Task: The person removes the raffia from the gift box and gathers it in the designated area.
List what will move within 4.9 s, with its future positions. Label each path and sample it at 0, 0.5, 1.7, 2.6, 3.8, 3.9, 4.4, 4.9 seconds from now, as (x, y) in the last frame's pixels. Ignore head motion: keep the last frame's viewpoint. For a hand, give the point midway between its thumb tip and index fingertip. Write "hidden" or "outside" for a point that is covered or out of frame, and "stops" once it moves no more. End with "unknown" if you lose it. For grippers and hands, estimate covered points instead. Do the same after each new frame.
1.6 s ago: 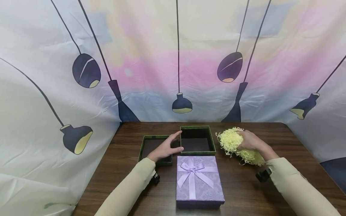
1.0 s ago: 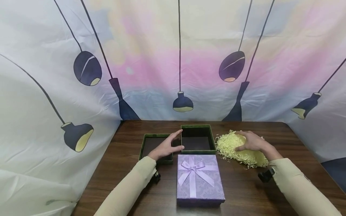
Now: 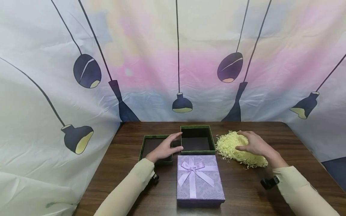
left hand: (178, 140) (175, 143) (174, 158) (176, 166) stops
right hand: (233, 140) (231, 140) (221, 152) (215, 161) (213, 167) stops

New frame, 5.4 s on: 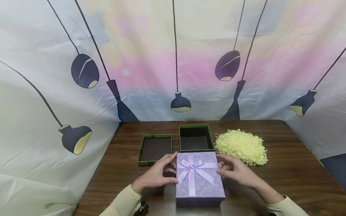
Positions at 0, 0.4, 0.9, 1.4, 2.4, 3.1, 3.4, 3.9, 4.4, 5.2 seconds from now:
purple gift box lid with bow: (199, 175) (199, 174) (199, 172) (198, 167) (195, 157) (193, 151) (191, 148) (190, 144) (189, 141) (190, 136)
left hand: (174, 167) (174, 165) (173, 164) (172, 159) (169, 152) (167, 146) (165, 143) (164, 139) (163, 138) (161, 136)
right hand: (212, 164) (213, 163) (213, 160) (213, 154) (210, 144) (208, 141) (207, 140) (206, 137) (206, 134) (209, 131)

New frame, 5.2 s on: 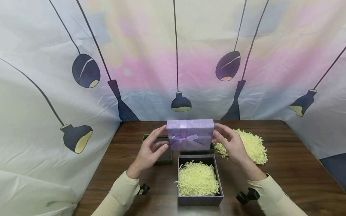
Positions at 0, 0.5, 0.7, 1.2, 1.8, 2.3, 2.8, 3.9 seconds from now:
purple gift box lid with bow: (190, 135) (189, 132) (190, 133) (187, 133) (182, 132) (179, 133) (174, 137) (166, 143)
left hand: (162, 136) (161, 136) (162, 136) (159, 137) (155, 139) (152, 143) (147, 148) (139, 154)
right hand: (209, 130) (209, 132) (209, 132) (207, 134) (201, 138) (197, 141) (191, 146) (180, 153)

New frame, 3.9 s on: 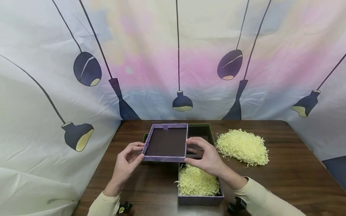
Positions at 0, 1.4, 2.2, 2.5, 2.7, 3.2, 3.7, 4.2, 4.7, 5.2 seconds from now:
purple gift box lid with bow: (166, 142) (158, 153) (157, 156) (155, 159) (154, 160) (154, 162) (152, 167) (151, 171) (150, 174) (150, 174)
left hand: (139, 153) (131, 165) (129, 167) (127, 170) (126, 172) (127, 174) (124, 179) (124, 183) stops
right hand: (181, 153) (171, 163) (170, 166) (167, 168) (167, 169) (168, 172) (165, 175) (164, 178) stops

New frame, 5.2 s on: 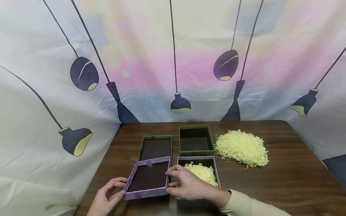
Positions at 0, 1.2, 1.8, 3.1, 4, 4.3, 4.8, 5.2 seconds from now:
purple gift box lid with bow: (149, 178) (150, 186) stops
clump of yellow raffia: (199, 179) (199, 179) (199, 179) (199, 179) (192, 182) stops
left hand: (121, 189) (133, 184) (140, 177) (169, 175) (176, 178) stops
right hand: (161, 183) (164, 180) (169, 178) (181, 181) (180, 186) (181, 188) (182, 190) (184, 191)

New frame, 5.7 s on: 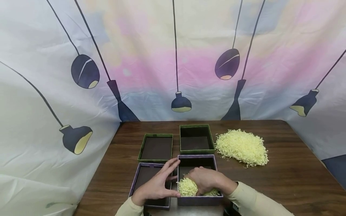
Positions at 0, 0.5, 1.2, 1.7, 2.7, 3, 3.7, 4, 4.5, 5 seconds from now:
clump of yellow raffia: (195, 185) (195, 185) (194, 184) (195, 183) (195, 181) (195, 180) (195, 177) (196, 173) (196, 172) (198, 170)
right hand: (185, 190) (185, 189) (184, 186) (184, 182) (187, 177) (187, 177) (187, 175) (188, 170) (188, 170) (191, 167)

